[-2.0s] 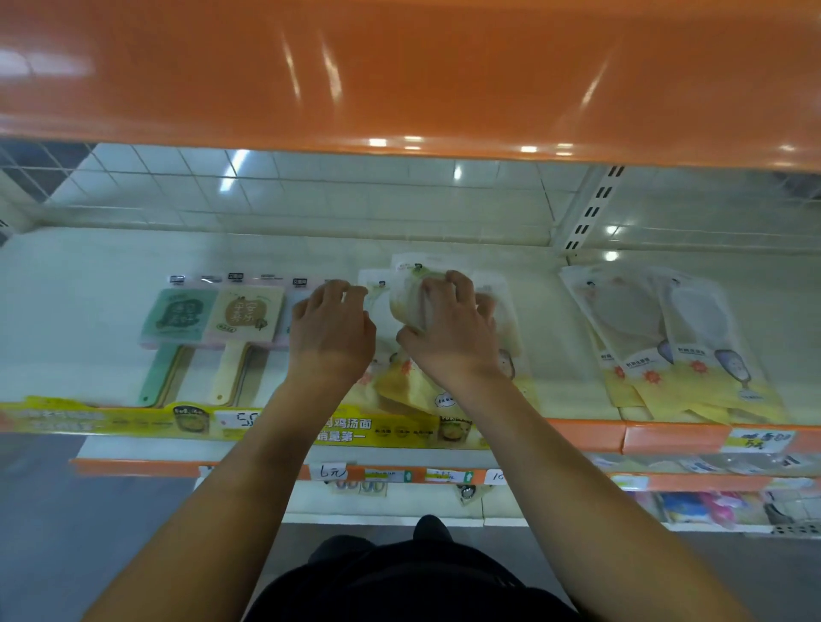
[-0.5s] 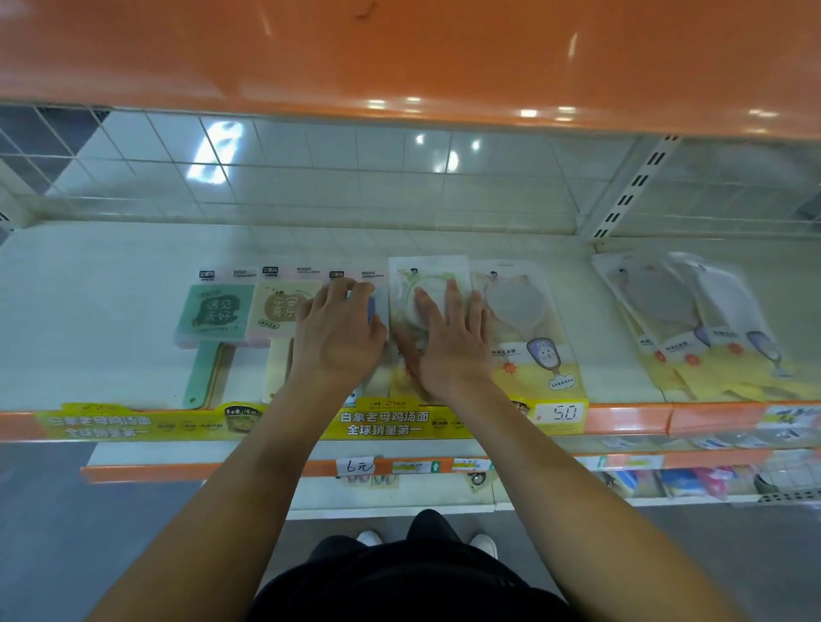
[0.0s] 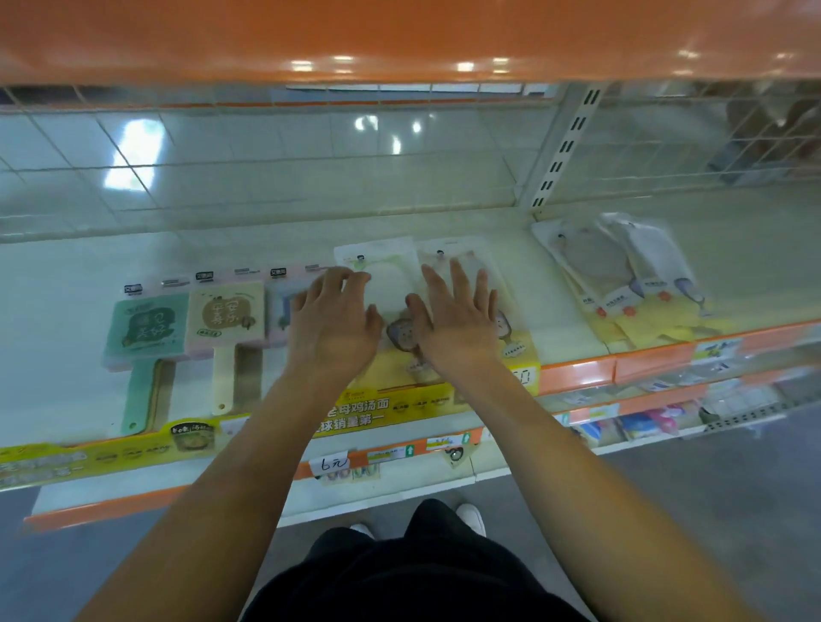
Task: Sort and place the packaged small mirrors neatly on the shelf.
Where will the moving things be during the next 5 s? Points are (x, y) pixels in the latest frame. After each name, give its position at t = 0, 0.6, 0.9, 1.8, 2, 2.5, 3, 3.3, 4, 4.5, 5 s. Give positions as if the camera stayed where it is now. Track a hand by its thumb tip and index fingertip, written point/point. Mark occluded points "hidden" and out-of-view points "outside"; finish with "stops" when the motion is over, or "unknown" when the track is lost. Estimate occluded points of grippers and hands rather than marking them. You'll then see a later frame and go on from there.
packaged pale blue round mirror: (661, 276) (661, 276) (661, 276) (660, 276) (656, 280) (654, 270) (558, 284) (506, 285) (476, 302) stops
left hand: (371, 305)/(363, 274) (553, 306)/(545, 274) (610, 297)/(599, 268) (638, 269)/(617, 249) (629, 272)/(612, 248) (599, 283)/(581, 257) (506, 311)/(485, 290) (442, 306)/(428, 279) (413, 311)/(401, 280) (423, 311)/(412, 284) (422, 314)/(411, 289)
right hand: (413, 293)/(427, 262) (594, 287)/(599, 270) (650, 283)/(651, 268) (633, 271)/(647, 246) (636, 274)/(643, 248) (639, 265)/(635, 247) (543, 283)/(539, 264) (488, 286)/(488, 266) (442, 298)/(456, 276) (445, 303)/(451, 269) (446, 309)/(451, 273)

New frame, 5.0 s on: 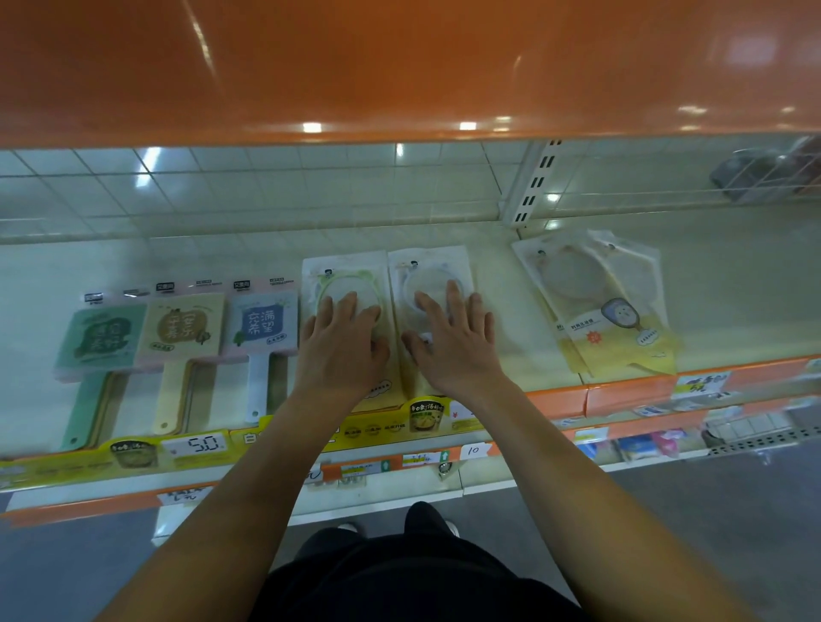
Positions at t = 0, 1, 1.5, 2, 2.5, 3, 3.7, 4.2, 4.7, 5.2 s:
packaged pink round mirror: (597, 305) (597, 305) (597, 305) (595, 300) (596, 304) (567, 299) (381, 291) (346, 304) (355, 326) (346, 327)
left hand: (383, 335)/(376, 306) (463, 339)/(462, 309) (523, 334)/(516, 303) (545, 321)/(530, 291) (556, 320)/(537, 290) (514, 322)/(495, 292) (313, 316)/(305, 288) (281, 324)/(277, 293) (283, 328)/(279, 301) (284, 330)/(280, 303)
right hand: (410, 330)/(419, 291) (491, 347)/(516, 317) (544, 339)/(568, 309) (563, 317)/(570, 279) (565, 316)/(580, 283) (553, 296)/(555, 276) (359, 291)/(375, 271) (325, 301)/(347, 279) (321, 327)/(347, 307) (306, 339)/(341, 304)

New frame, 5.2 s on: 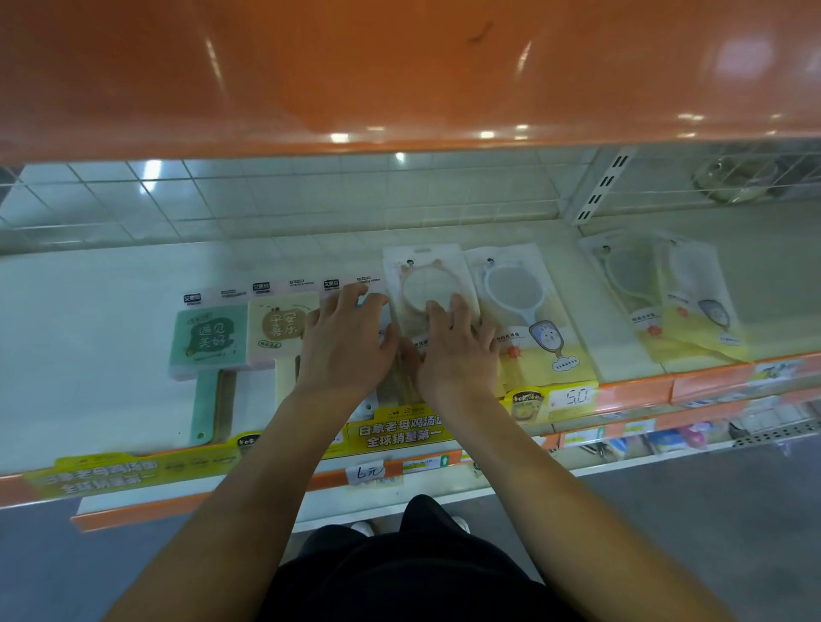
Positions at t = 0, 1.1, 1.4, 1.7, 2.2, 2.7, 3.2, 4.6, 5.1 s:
packaged yellow round mirror: (700, 299) (700, 299) (700, 299) (700, 299) (700, 299) (692, 295) (705, 305) (539, 297) (524, 312)
left hand: (390, 326)/(379, 300) (450, 330)/(441, 300) (545, 331)/(534, 298) (636, 318)/(622, 287) (651, 299)/(635, 272) (659, 294)/(645, 268) (663, 299)/(645, 272) (474, 323)/(463, 294) (461, 326)/(449, 297)
right hand: (405, 335)/(433, 301) (468, 339)/(498, 305) (560, 331)/(589, 301) (654, 321)/(674, 292) (674, 284)/(691, 261) (661, 289)/(678, 270) (686, 302)/(689, 283) (516, 300)/(521, 280) (492, 317)/(504, 296)

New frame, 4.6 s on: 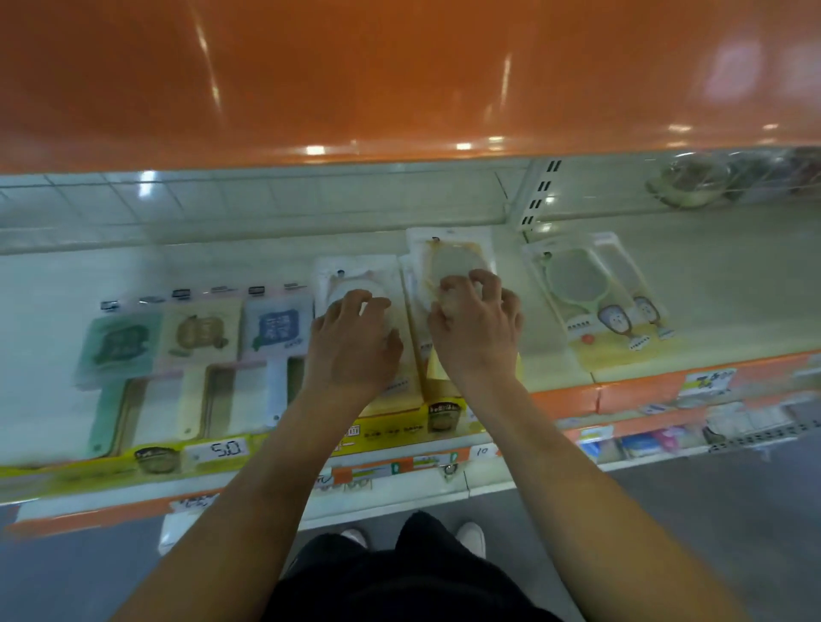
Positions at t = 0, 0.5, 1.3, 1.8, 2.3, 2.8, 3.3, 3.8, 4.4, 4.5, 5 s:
packaged yellow round mirror: (462, 305) (453, 319) stops
packaged green round mirror: (590, 304) (590, 304) (590, 304) (590, 304) (590, 304) (590, 304) (590, 304) (596, 308) (590, 316) (591, 317) (551, 307)
left hand: (390, 332)/(384, 302) (376, 335)/(369, 305) (382, 333)/(374, 303) (382, 326)/(376, 294) (432, 332)/(427, 300) (535, 323)/(526, 294) (572, 324)/(553, 296) (583, 323)/(563, 295) (578, 328)/(559, 300) (576, 330)/(557, 303) (512, 343)/(493, 318)
right hand: (436, 308)/(445, 287) (417, 325)/(434, 303) (419, 330)/(436, 305) (418, 326)/(441, 291) (473, 333)/(494, 302) (556, 327)/(573, 293) (565, 318)/(579, 285) (566, 321)/(577, 288) (574, 332)/(583, 310) (581, 332)/(587, 313) (542, 317)/(542, 297)

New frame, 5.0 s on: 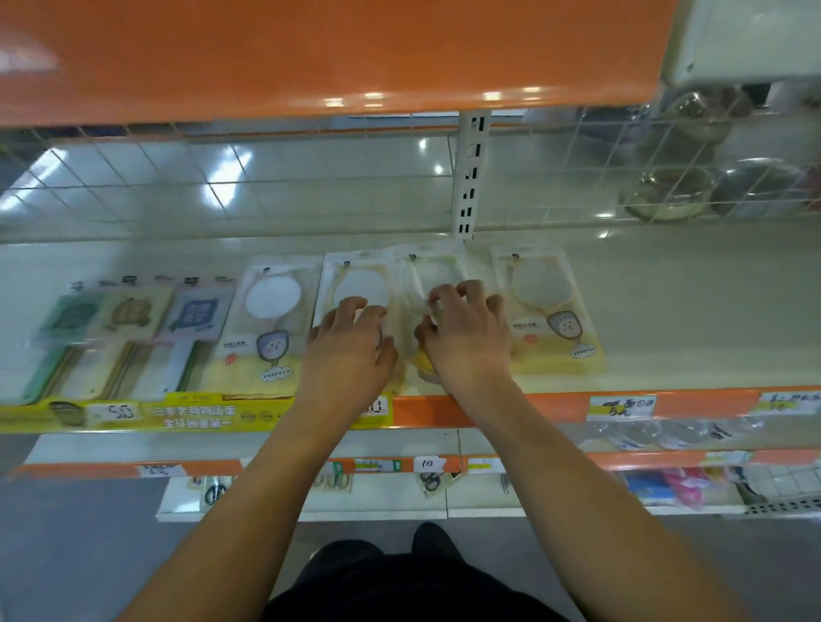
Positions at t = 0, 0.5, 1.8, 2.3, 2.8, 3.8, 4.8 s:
packaged green round mirror: (440, 312) (302, 304) (270, 329) (264, 327) stops
packaged yellow round mirror: (548, 310) (548, 310) (548, 310) (548, 310) (548, 310) (548, 310) (532, 316)
left hand: (385, 343)/(377, 317) (245, 337)/(246, 312) (179, 344)/(187, 322) (185, 336)/(192, 311) (227, 338)/(236, 313) (463, 344)/(460, 317) (476, 317)/(471, 291)
right hand: (425, 320)/(434, 301) (284, 311)/(299, 295) (226, 335)/(267, 306) (216, 335)/(261, 305) (237, 333)/(289, 308) (518, 313)/(541, 289) (513, 322)/(526, 299)

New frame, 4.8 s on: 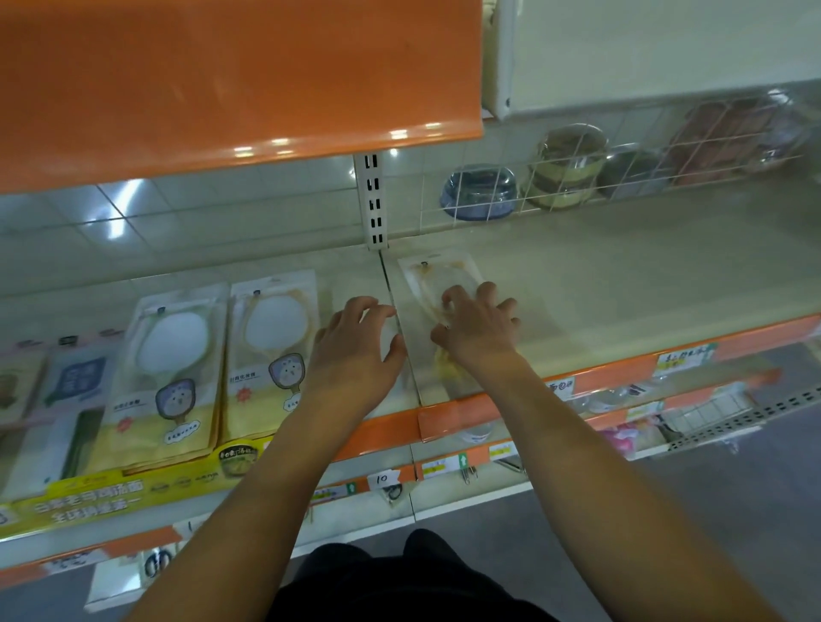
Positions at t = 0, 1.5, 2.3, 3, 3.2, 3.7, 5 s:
packaged yellow round mirror: (455, 318) (227, 354) (246, 358) (238, 363) stops
left hand: (398, 332)/(390, 306) (149, 397)/(157, 366) (169, 393)/(174, 366) (173, 415)/(166, 389) (171, 396)/(165, 377) (186, 343)/(180, 329) (204, 306)/(201, 283)
right hand: (438, 328)/(447, 302) (219, 362)/(243, 343) (225, 363)/(256, 332) (218, 394)/(243, 358) (227, 372)/(244, 337) (245, 324)/(256, 307) (235, 291)/(251, 271)

